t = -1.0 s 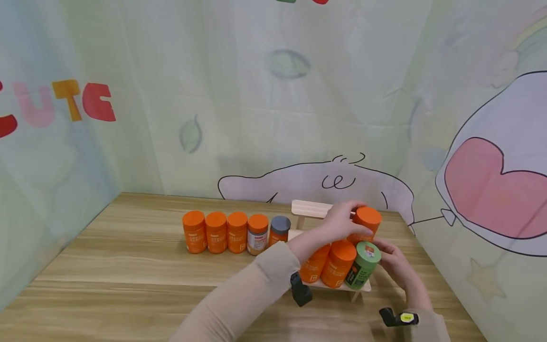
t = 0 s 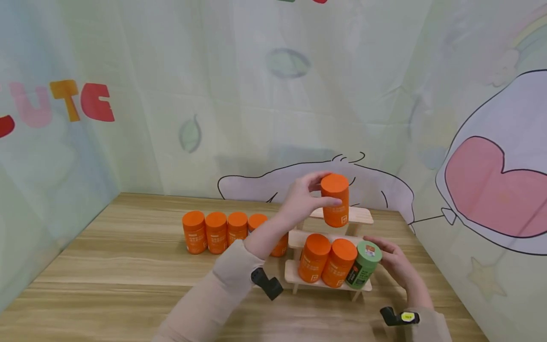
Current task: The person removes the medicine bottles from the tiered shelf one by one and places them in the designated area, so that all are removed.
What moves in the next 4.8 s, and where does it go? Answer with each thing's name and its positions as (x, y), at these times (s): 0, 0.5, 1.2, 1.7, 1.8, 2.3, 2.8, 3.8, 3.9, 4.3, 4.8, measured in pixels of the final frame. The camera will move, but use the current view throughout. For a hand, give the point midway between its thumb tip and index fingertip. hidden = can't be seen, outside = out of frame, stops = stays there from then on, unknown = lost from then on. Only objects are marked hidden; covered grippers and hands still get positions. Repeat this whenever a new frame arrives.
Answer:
orange medicine bottle: (335, 200) (297, 202) (276, 228) (272, 243) (272, 246) (273, 254) stops
left hand: (326, 185) (289, 186) (270, 215) (267, 233) (267, 236) (267, 244) (267, 246) (291, 224) (297, 227) (312, 243) (313, 246)

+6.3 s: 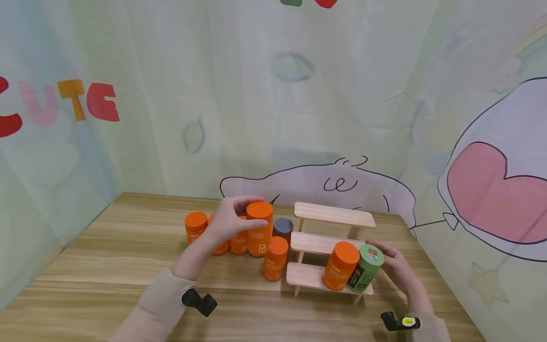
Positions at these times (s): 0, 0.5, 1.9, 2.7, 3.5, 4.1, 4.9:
orange medicine bottle: (260, 228) (253, 244) (253, 257) stops
orange medicine bottle: (341, 266) (341, 266) (341, 266) (341, 266) (341, 266) (339, 265) (299, 235)
left hand: (256, 210) (251, 231) (250, 242) (270, 219) (327, 245) (335, 250) (289, 219)

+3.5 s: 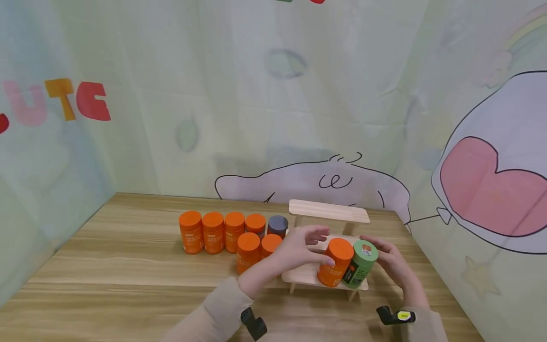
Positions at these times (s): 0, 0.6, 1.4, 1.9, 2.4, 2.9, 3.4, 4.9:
orange medicine bottle: (335, 262) (334, 262) (293, 233) (248, 210) (222, 223) (222, 238) (224, 248) (225, 252)
left hand: (322, 242) (330, 247) (283, 216) (238, 196) (216, 208) (216, 226) (217, 235) (223, 211)

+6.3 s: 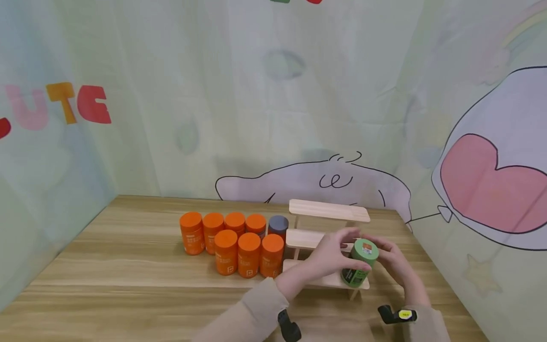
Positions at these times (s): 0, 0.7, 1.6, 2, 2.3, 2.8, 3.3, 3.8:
green medicine bottle: (360, 263) (357, 262) (295, 222) (256, 208) (233, 204) (208, 220) (195, 229) (202, 241)
left hand: (354, 244) (351, 248) (287, 209) (247, 193) (223, 189) (201, 203) (188, 213) (195, 228)

